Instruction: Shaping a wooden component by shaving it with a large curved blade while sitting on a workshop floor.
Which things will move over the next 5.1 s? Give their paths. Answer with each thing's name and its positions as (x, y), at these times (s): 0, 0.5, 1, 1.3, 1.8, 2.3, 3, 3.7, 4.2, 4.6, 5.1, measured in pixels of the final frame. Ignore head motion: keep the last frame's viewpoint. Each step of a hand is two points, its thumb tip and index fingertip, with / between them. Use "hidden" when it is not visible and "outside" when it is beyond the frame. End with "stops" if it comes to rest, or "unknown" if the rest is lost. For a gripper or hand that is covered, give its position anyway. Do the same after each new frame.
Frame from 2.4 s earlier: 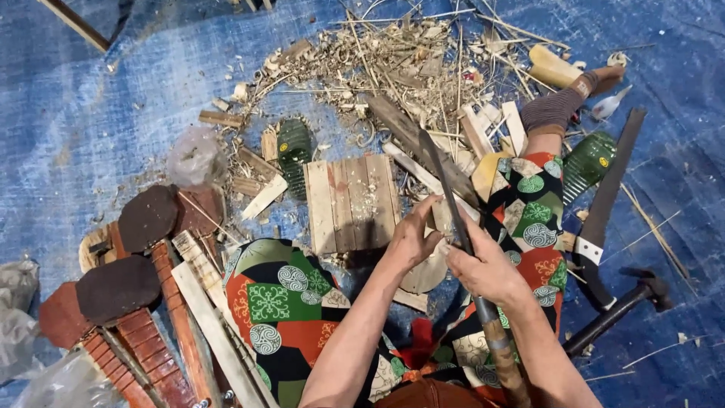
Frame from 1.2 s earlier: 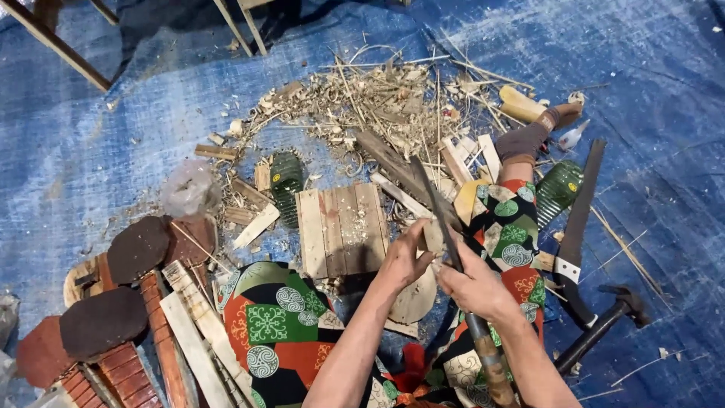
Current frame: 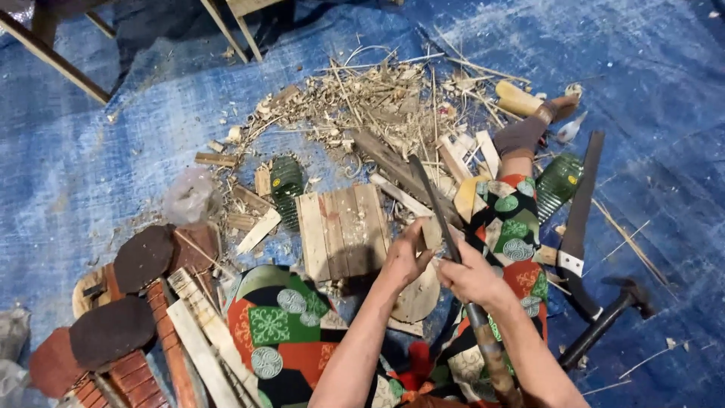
pale flat wooden slat: (432, 237) (436, 233) (435, 236) (440, 233) (439, 234) (436, 238) (429, 242) (428, 243) (426, 238) (428, 242) (416, 239)
large curved blade with wooden handle: (459, 265) (464, 262) (466, 264) (472, 267) (471, 270) (470, 274) (465, 274) (462, 276) (461, 272) (460, 275) (446, 284)
left hand: (435, 250)/(430, 214) (438, 250)/(428, 216) (438, 247)/(429, 211) (440, 241)/(436, 199) (438, 243)/(433, 202) (433, 245)/(429, 207) (429, 251)/(422, 218) (425, 250)/(422, 220) (427, 247)/(420, 217) (426, 252)/(421, 222) (421, 239)/(405, 229)
right hand: (444, 265)/(437, 225) (448, 261)/(446, 219) (448, 265)/(442, 225) (449, 270)/(443, 221) (449, 272)/(444, 221) (453, 275)/(444, 231) (444, 272)/(436, 229) (446, 269)/(436, 237) (445, 267)/(438, 230) (445, 270)/(433, 238) (430, 272)/(420, 234)

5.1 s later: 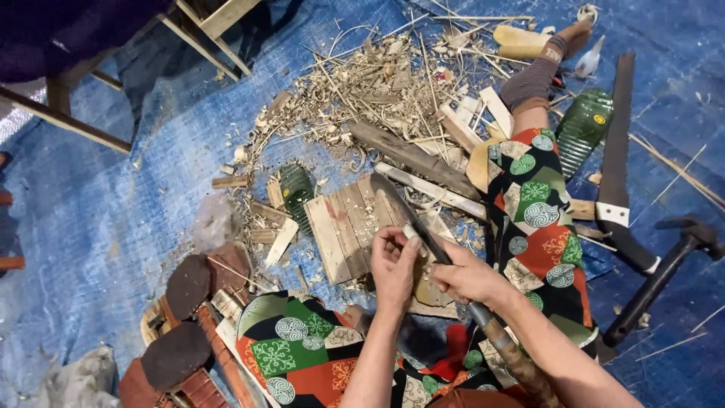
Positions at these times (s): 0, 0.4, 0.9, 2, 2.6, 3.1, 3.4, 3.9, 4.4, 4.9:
pale flat wooden slat: (415, 237) (415, 232) (418, 230) (414, 234) (441, 243) (437, 241) (435, 240) (436, 240) (432, 253) (430, 252)
large curved blade with wooden handle: (455, 279) (459, 281) (458, 280) (460, 282) (474, 279) stops
left hand: (419, 237)/(402, 228) (398, 234)/(389, 229) (396, 237)/(386, 232) (392, 239)/(382, 234) (446, 259)/(435, 242) (450, 259)/(440, 241) (449, 260)/(439, 241) (448, 264)/(437, 241) (446, 261)/(436, 245) (433, 262)/(434, 241)
right hand: (436, 270)/(421, 230) (435, 272)/(427, 250) (439, 274)/(433, 276) (434, 273)/(431, 275) (467, 268)/(445, 240) (470, 270)/(448, 242) (468, 270)/(448, 243) (469, 269)/(448, 243) (471, 264)/(455, 237) (470, 269)/(450, 242)

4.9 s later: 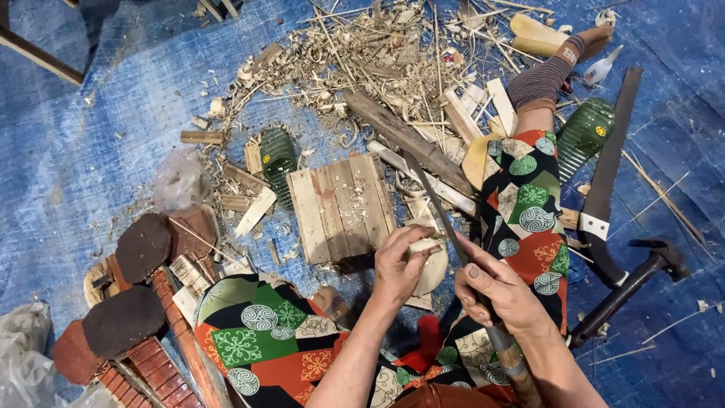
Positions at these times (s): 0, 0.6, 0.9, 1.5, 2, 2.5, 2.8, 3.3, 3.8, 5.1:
pale flat wooden slat: (423, 241) (422, 239) (422, 240) (422, 238) (392, 217) (303, 230) (300, 208) (324, 192) (332, 202) (360, 164)
large curved blade with wooden handle: (472, 278) (467, 277) (469, 278) (486, 288) (434, 315) (339, 358) (321, 340) stops
left hand: (424, 252)/(429, 231) (424, 248)/(429, 230) (425, 250)/(428, 232) (423, 246)/(429, 232) (381, 219)/(367, 199) (225, 169)/(230, 163) (207, 166)/(215, 164) (219, 155)/(227, 152) (233, 156)/(239, 156) (351, 156)/(378, 152)
right hand: (467, 267)/(447, 234) (462, 270)/(446, 232) (462, 270)/(445, 233) (460, 270)/(443, 233) (489, 259)/(465, 230) (452, 278)/(465, 256) (542, 247)/(561, 251) (545, 241)/(557, 245) (431, 263)/(423, 240) (382, 268)/(376, 261)

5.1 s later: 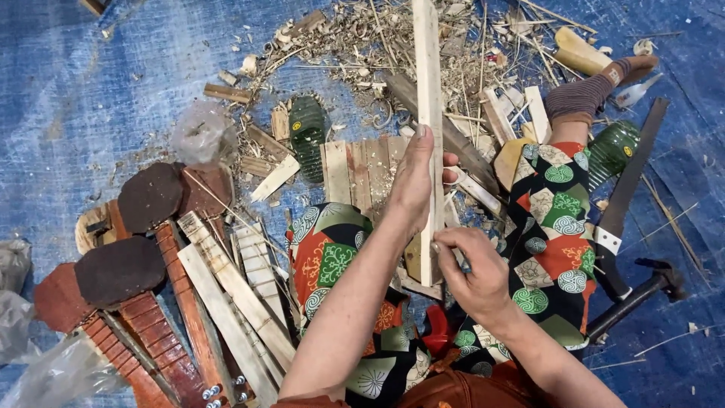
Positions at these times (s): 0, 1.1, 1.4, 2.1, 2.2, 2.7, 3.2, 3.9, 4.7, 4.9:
pale flat wooden slat: (429, 138) (410, 160) (415, 163) (423, 178) (431, 172) (471, 160) (392, 134) (382, 150) (459, 221) (477, 252)
large curved blade with wooden handle: (459, 258) (459, 258) (459, 258) hidden hidden hidden (466, 269) (504, 275) (558, 308) (553, 306)
left hand: (422, 129)/(433, 133) (407, 128)/(389, 110) (421, 136)/(394, 120) (394, 117)/(400, 115) (396, 126)/(401, 116) (436, 142)/(491, 155) (351, 111)/(400, 117) (343, 117)/(383, 108) (428, 168)/(470, 175) (477, 220)/(484, 216)
right hand: (441, 242)/(440, 233) (431, 278)/(428, 249) (432, 266)/(431, 255) (446, 272)/(439, 266) (450, 272)/(437, 262) (449, 283)/(429, 267) (447, 265)/(457, 240) (513, 268)/(494, 246) (559, 345)/(509, 311) (545, 339)/(518, 320)

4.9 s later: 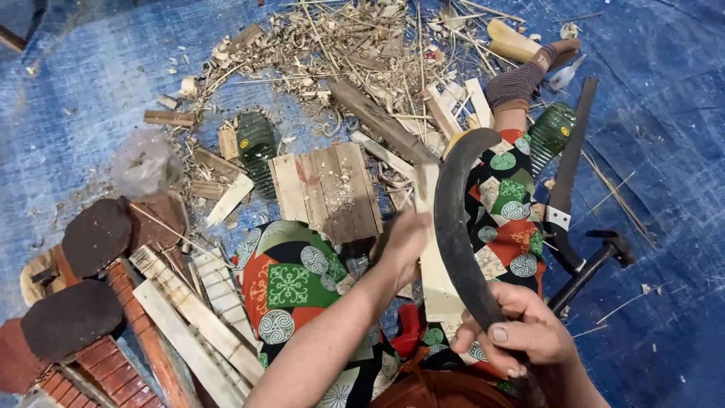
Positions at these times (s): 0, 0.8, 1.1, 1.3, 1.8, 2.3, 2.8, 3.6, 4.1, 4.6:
pale flat wooden slat: (436, 252) (428, 247) (428, 256) (428, 249) (425, 227) (396, 209) (363, 200) (457, 194) (498, 205) (440, 237)
large curved blade with wooden handle: (485, 308) (494, 273) (486, 279) (499, 280) (511, 298) (488, 263) (450, 276) (469, 289) stops
left hand: (432, 221)/(439, 215) (427, 271)/(447, 233) (441, 284)/(455, 264) (434, 264)/(444, 240) (430, 229)/(427, 206) (395, 205)/(389, 185) (308, 200)/(293, 177) (341, 186)/(335, 198) (407, 204)/(395, 193) (383, 201)/(405, 197)
right hand: (497, 334)/(472, 318) (484, 266)/(466, 256) (475, 269)/(456, 261) (489, 262)/(475, 232) (531, 295)/(475, 229) (472, 266)/(457, 213) (424, 256)/(427, 235) (558, 191)/(542, 178) (545, 222)/(545, 199) (512, 295)/(484, 262)

